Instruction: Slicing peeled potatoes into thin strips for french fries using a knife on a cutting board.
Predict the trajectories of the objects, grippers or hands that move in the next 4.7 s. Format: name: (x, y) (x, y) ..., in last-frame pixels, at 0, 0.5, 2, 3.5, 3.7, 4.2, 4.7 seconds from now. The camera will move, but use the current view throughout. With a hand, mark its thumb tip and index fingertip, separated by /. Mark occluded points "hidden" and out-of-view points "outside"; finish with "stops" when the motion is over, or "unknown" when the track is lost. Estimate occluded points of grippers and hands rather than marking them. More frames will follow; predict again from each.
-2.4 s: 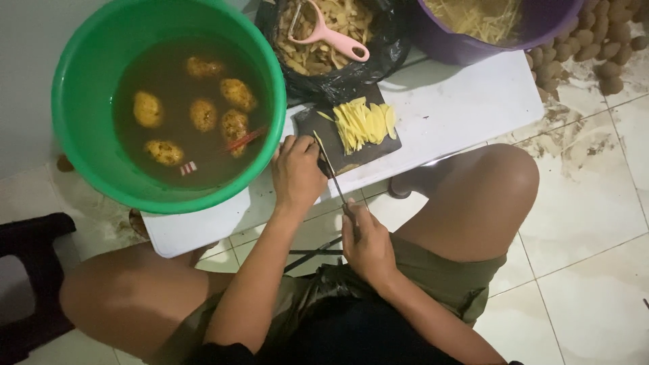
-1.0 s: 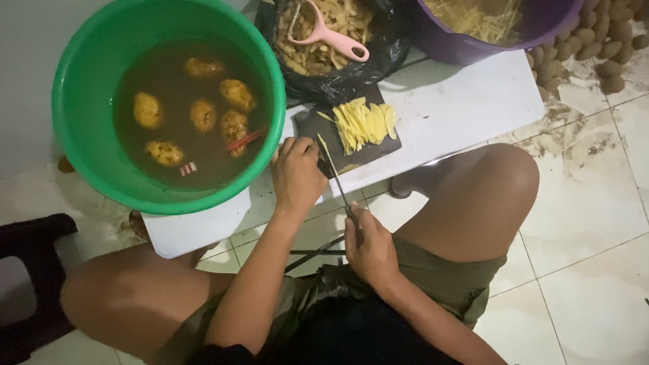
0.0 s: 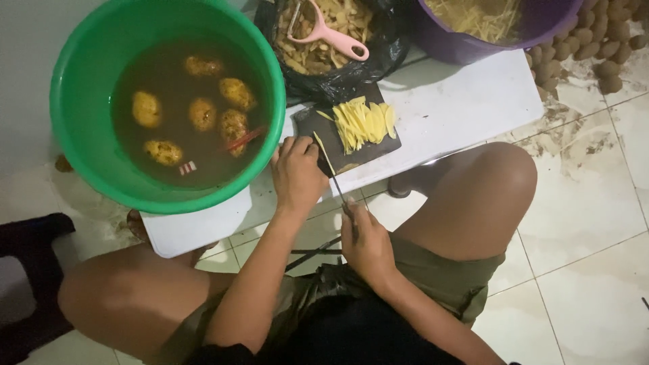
left hand: (313, 165)/(316, 152) (311, 165)/(316, 153) (313, 166)/(316, 155) (308, 160)/(308, 156) (309, 161)/(308, 155) (307, 163)/(308, 157) (305, 164)/(308, 163)
right hand: (346, 220)/(347, 210) (347, 223)/(347, 213) (343, 223)/(346, 216) (344, 223)/(344, 215) (345, 225)/(346, 218) (344, 223)/(344, 216) (355, 227)/(358, 218)

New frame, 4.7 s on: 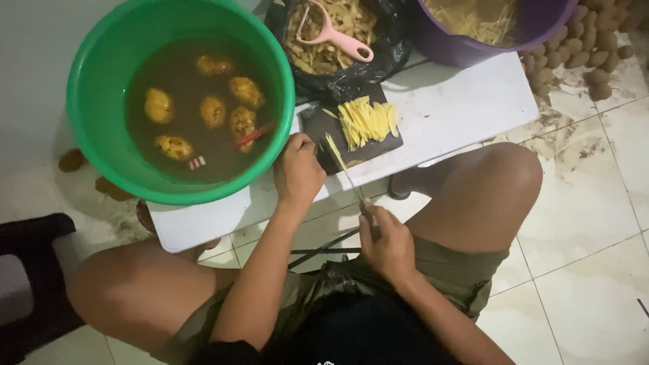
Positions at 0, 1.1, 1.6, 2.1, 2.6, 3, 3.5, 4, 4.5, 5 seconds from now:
kitchen knife: (352, 184) (361, 179) (361, 182) (343, 190) (359, 181) (370, 166) (447, 136) (449, 135) (443, 137) (440, 140)
peeled potato piece: (334, 148) (334, 137) (332, 130) (332, 127) (332, 127) (332, 127) (332, 127) (332, 127) hidden hidden
peeled potato slice: hidden hidden hidden hidden hidden hidden hidden hidden (358, 108) (340, 129)
pile of cut potato strips: (367, 122) (367, 122) (367, 122) (367, 122) (367, 122) (367, 122) (372, 120) (377, 118) (383, 116) (385, 120)
left hand: (312, 159)/(315, 158) (356, 175)/(350, 149) (338, 144)/(342, 133) (313, 136)/(317, 115) (311, 135)/(317, 116) (325, 137)/(321, 118) (393, 124)/(396, 102) (393, 123)/(393, 111) (380, 94)/(380, 95) (376, 97)/(378, 84)
right hand: (361, 219)/(364, 210) (367, 209)/(368, 201) (370, 212)/(373, 198) (362, 215)/(357, 201) (373, 206)/(371, 190) (387, 200)/(384, 182) (454, 173)/(457, 153) (459, 171)/(458, 150) (455, 174)/(455, 151) (450, 171)/(451, 150)

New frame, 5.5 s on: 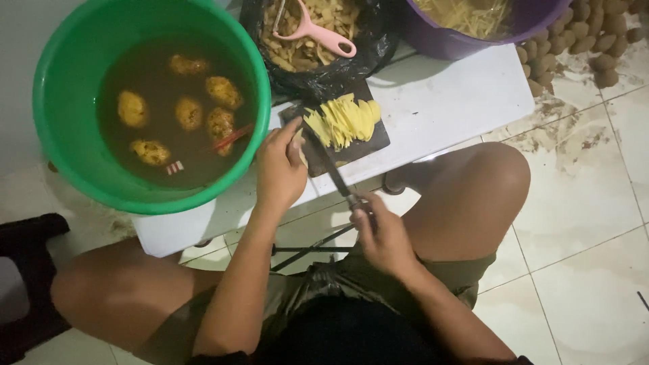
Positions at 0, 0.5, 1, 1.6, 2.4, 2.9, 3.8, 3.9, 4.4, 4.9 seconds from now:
kitchen knife: (338, 180) (347, 173) (344, 175) (329, 177) stops
left hand: (291, 144)/(300, 121) (297, 152)/(296, 122) (303, 149)/(300, 119) (301, 153)/(303, 154) (297, 165)/(307, 145) (297, 154)/(305, 148) stops
right hand: (359, 212)/(353, 193) (360, 206)/(364, 185) (356, 206)/(360, 187) (338, 215)/(341, 192) (333, 210)/(332, 197) (338, 220)/(336, 209) (333, 216)/(331, 201) (333, 217)/(331, 201) (338, 220)/(336, 207) (336, 221)/(333, 207)

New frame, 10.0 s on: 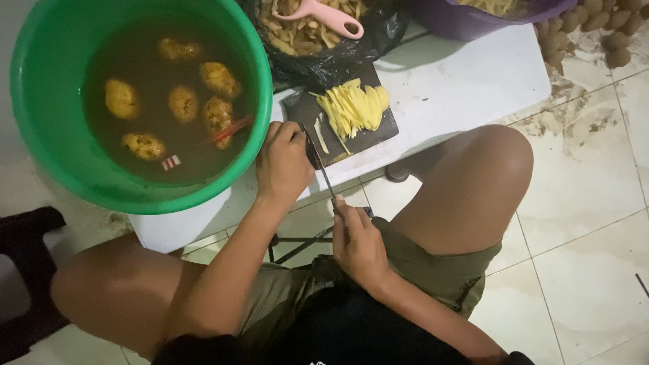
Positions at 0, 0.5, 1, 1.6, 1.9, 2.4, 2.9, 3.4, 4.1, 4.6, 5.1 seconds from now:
kitchen knife: (326, 177) (326, 176) (347, 177) (348, 185) (357, 186) (429, 153) (432, 154) (428, 155) (332, 179) (352, 165) (348, 171)
peeled potato slice: hidden hidden hidden hidden hidden hidden hidden (356, 102) (292, 158) (297, 142) (287, 128)
pile of cut potato strips: (354, 107) (354, 107) (354, 107) (354, 107) (354, 107) (354, 107) (369, 109) (353, 111) stops
left hand: (303, 149)/(304, 142) (302, 151)/(303, 141) (300, 147)/(301, 137) (307, 176)/(327, 145) (306, 173)/(328, 135) (343, 132)/(344, 122) (357, 102)/(361, 98) (348, 101)/(367, 85) (287, 156)/(289, 130) (298, 138)/(306, 127) (294, 151)/(289, 140)
right hand: (337, 221)/(336, 207) (339, 217)/(336, 205) (355, 214)/(356, 202) (358, 220)/(361, 202) (370, 223)/(374, 203) (441, 190)/(438, 170) (446, 193)/(442, 170) (444, 194)/(436, 172) (348, 213)/(351, 193) (364, 206)/(369, 187) (362, 207)/(366, 191)

